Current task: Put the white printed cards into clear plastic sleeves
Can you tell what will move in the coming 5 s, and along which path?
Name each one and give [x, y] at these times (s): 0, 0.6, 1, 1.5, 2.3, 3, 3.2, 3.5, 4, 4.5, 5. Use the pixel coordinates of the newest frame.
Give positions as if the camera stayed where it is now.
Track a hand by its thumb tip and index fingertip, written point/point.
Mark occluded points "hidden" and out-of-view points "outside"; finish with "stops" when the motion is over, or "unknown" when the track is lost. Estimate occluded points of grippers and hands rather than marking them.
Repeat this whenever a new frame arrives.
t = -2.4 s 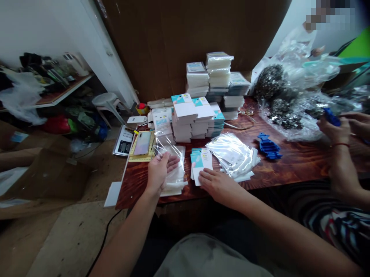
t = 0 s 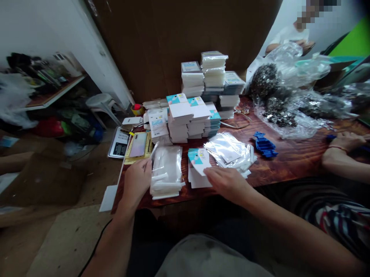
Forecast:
white printed card: [201, 164] [198, 170] [190, 163] [180, 155] [229, 147] stops
clear plastic sleeve: [166, 165] [167, 150] [186, 162] [180, 155] [229, 147] stops
white printed card: hidden hidden hidden [201, 157] [201, 157] [217, 154] [202, 171] [199, 175] [194, 161] [180, 154] [176, 151]
clear plastic sleeve: hidden hidden hidden hidden [167, 165] [168, 160] [169, 158] [169, 154] [175, 155] [180, 154] [176, 151]
left hand: [153, 161]/[155, 162] [174, 154]/[173, 158] [179, 156]/[179, 155] [188, 165]/[191, 167] [163, 167]/[154, 167] [163, 153]/[163, 158] [171, 152]/[171, 156] [173, 152]/[172, 158] [174, 153]/[174, 155] [179, 159]/[182, 159] [183, 161]/[185, 166]
right hand: [212, 176]/[209, 178] [211, 168]/[212, 173] [201, 168]/[198, 169] [187, 166]/[190, 168] [200, 188]/[200, 181] [226, 167]/[227, 166] [222, 170]/[224, 175] [213, 173]/[217, 179] [206, 165]/[209, 170] [190, 168]/[189, 163] [187, 161]/[190, 167]

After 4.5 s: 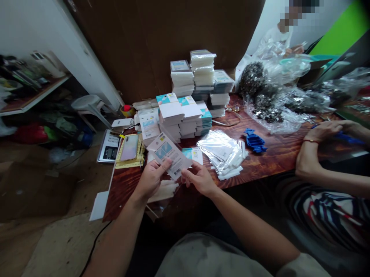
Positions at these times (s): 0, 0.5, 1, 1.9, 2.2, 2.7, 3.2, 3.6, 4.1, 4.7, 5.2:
white printed card: [170, 156] [165, 154] [185, 150] [217, 144] [221, 146] stops
clear plastic sleeve: [170, 156] [165, 154] [186, 150] [217, 144] [221, 146] stops
white printed card: [193, 156] [193, 156] [193, 156] [193, 156] [193, 156] [194, 164] [202, 163] [200, 171] [198, 172] [184, 165] [171, 159]
clear plastic sleeve: hidden hidden [161, 166] [161, 166] [160, 166] [162, 164] [159, 158] [159, 160] [162, 159] [177, 162] [172, 159]
left hand: [171, 161]/[175, 161] [175, 163]/[178, 168] [163, 174]/[154, 165] [154, 173]/[147, 175] [152, 166]/[151, 168] [166, 162]/[161, 161] [161, 156]/[159, 160] [160, 157]/[159, 160] [166, 158]/[165, 160] [173, 162]/[173, 162] [176, 166]/[179, 166]
right hand: [182, 169]/[182, 164] [179, 162]/[183, 168] unknown

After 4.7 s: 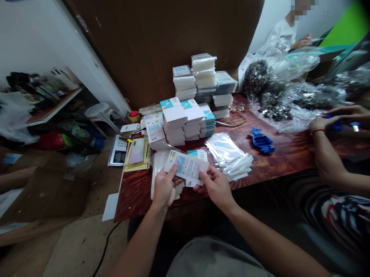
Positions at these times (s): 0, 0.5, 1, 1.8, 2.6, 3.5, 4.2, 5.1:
white printed card: [187, 167] [176, 162] [220, 151] [217, 145] [217, 145] [217, 145] [217, 145] hidden
clear plastic sleeve: [180, 164] [175, 162] [220, 151] [217, 145] [217, 145] [217, 145] [217, 145] hidden
white printed card: [198, 155] [198, 155] [198, 155] [198, 155] [210, 153] [183, 166] [174, 158] [225, 151]
clear plastic sleeve: hidden hidden [166, 170] [166, 170] [167, 166] [169, 163] [174, 158] [225, 151]
left hand: [178, 165]/[178, 164] [181, 168]/[183, 168] [156, 164]/[151, 163] [151, 167]/[150, 167] [163, 156]/[165, 159] [165, 159]/[166, 160] [189, 176]/[190, 182] [154, 169]/[153, 173]
right hand: [201, 172]/[200, 174] [182, 171]/[186, 166] [234, 154]/[236, 158] [215, 151]/[231, 136] [219, 164]/[219, 166] [195, 173]/[198, 180] [186, 169]/[192, 171] [195, 190]/[197, 181]

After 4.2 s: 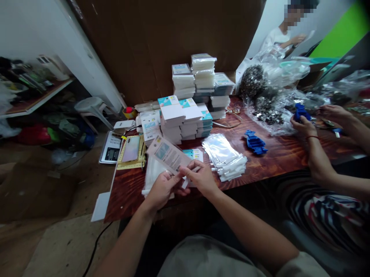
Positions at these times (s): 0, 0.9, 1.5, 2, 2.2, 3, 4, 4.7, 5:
white printed card: [170, 156] [221, 151] [221, 151] [221, 151] [221, 151] [221, 151] [221, 151] hidden hidden
clear plastic sleeve: [170, 156] [221, 151] [221, 151] [221, 151] [221, 151] [221, 151] [221, 151] hidden hidden
white printed card: [194, 156] [194, 156] [204, 160] [188, 172] [185, 171] [195, 170] [172, 162] [200, 146] [218, 149]
clear plastic sleeve: hidden [160, 168] [164, 159] [162, 164] [161, 161] [161, 162] [169, 160] [200, 146] [218, 149]
left hand: [185, 175]/[186, 181] [149, 167]/[147, 172] [162, 156]/[161, 163] [155, 157]/[157, 153] [162, 157]/[161, 159] [166, 157]/[166, 160] [168, 158]/[170, 156] [166, 160]/[168, 165] [158, 170]/[143, 169]
right hand: [182, 168]/[188, 170] [190, 190]/[192, 181] [220, 162]/[217, 166] [198, 169]/[202, 177] [200, 167]/[203, 175] [208, 168]/[206, 169] [184, 175]/[184, 179] [211, 149]/[210, 151] [208, 159]/[211, 155]

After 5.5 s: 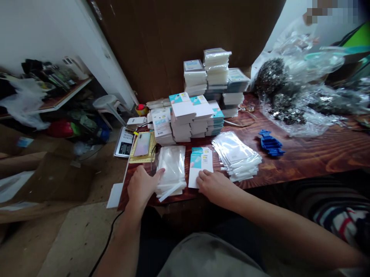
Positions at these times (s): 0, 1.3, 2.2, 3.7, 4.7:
white printed card: [201, 165] hidden [204, 158] [187, 158] [190, 156]
clear plastic sleeve: [171, 165] [175, 162] [174, 155] [188, 158] [189, 156]
left hand: [164, 170]/[149, 169] [172, 154]/[170, 155] [181, 152]/[180, 154] [193, 170]/[192, 166] unknown

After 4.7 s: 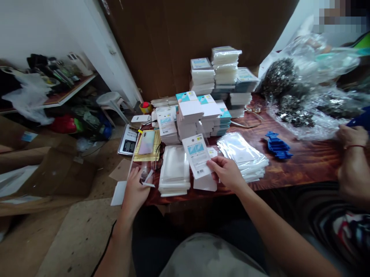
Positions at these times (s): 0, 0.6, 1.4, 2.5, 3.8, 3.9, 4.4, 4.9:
white printed card: [197, 156] [248, 146] [250, 149] stops
clear plastic sleeve: [197, 156] [248, 146] [250, 149] stops
white printed card: hidden [208, 166] [206, 166] [207, 169] [200, 154] [198, 152] [188, 147] [210, 143]
clear plastic sleeve: [175, 166] [175, 166] [175, 166] [175, 150] [197, 153] [198, 152] [188, 147] [210, 143]
right hand: [208, 161]/[208, 166] [253, 156]/[257, 163] [204, 192]/[207, 182] [219, 169]/[219, 175] [203, 157]/[202, 154] [203, 155]/[202, 153] [201, 158]/[201, 159] [226, 147]/[225, 151]

